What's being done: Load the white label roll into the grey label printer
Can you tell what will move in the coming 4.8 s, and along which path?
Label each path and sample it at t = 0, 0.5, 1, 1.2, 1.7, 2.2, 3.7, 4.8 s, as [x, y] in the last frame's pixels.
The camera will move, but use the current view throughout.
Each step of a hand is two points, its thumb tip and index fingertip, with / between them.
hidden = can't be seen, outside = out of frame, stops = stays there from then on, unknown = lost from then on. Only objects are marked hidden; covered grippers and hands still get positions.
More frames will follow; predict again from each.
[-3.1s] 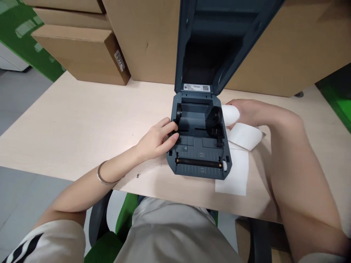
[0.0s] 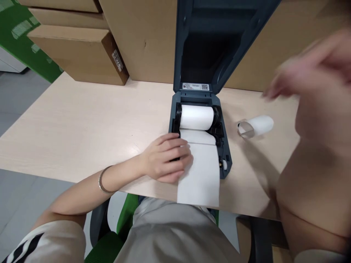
grey label printer with hinged lid: [199, 121] [199, 119] [203, 124] [206, 128] [204, 131] [204, 130] [201, 119] [198, 122]
left hand: [182, 170]/[191, 164] [184, 188]/[185, 189] [163, 180]/[157, 154] [162, 201]/[157, 158] [185, 174]/[195, 159] [184, 178]/[190, 161] [175, 138]/[180, 129] [177, 136]/[175, 138]
right hand: [241, 105]/[219, 115] [276, 45]/[238, 29] unknown

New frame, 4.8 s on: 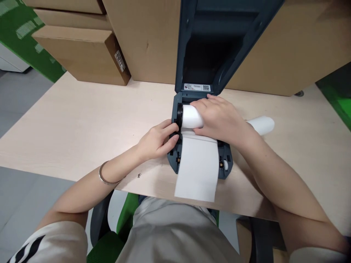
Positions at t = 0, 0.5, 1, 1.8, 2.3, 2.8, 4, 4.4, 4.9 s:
large white label roll: [193, 117] [248, 101] [242, 106] [236, 110] [236, 116] stops
small white paper roll: [261, 126] [261, 126] [261, 126] [261, 126] [261, 126] [250, 127] [256, 103] [201, 125] [196, 122]
right hand: [198, 124]/[192, 108] [228, 129]/[235, 86] unknown

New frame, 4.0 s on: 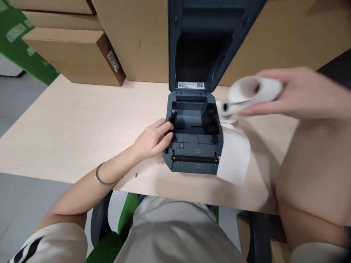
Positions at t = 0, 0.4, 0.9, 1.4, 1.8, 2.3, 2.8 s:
large white label roll: [229, 117] [229, 117] [229, 117] [229, 117] [229, 117] [229, 117] [227, 108]
small white paper roll: [247, 99] [195, 122] [191, 120] stops
left hand: [172, 133]/[172, 135] [173, 133]/[174, 135] [173, 134]/[176, 133] [173, 135]/[180, 129] [175, 151]/[186, 135] [189, 169]/[194, 167] [190, 163]/[195, 165]
right hand: [225, 115]/[236, 101] [196, 129]/[200, 121] [208, 149]/[201, 148] [211, 173]/[191, 161] [220, 186]/[191, 176] [232, 128]/[236, 116] [230, 119]/[222, 106]

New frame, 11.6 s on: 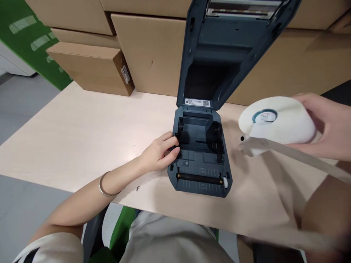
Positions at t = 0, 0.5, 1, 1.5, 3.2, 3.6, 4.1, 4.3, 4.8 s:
large white label roll: [260, 124] [200, 132] stops
grey label printer with hinged lid: [200, 137] [200, 137] [200, 137] [200, 137] [211, 147] [206, 147] [208, 148] [213, 145] [202, 134]
left hand: [179, 147]/[175, 152] [179, 148]/[176, 153] [180, 148]/[177, 152] [179, 148]/[181, 148] [171, 198]/[184, 157] [182, 193]/[191, 175] [179, 198]/[175, 170] [181, 191]/[164, 161] [179, 150]/[184, 131]

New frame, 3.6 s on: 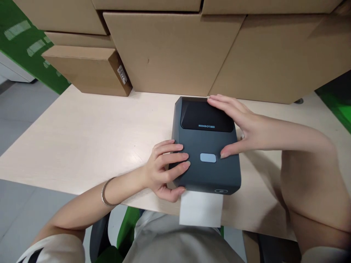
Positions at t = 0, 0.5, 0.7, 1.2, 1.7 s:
grey label printer with hinged lid: [207, 145] [209, 145] [214, 142] [201, 132] [201, 132]
left hand: [183, 192]/[192, 174] [182, 197]/[176, 169] [182, 190]/[163, 160] [179, 149]/[183, 129] [179, 147]/[180, 147]
right hand: [218, 152]/[207, 99] [245, 165]/[225, 116] [235, 143]/[227, 102] [256, 71]/[276, 48] [223, 99]/[234, 84]

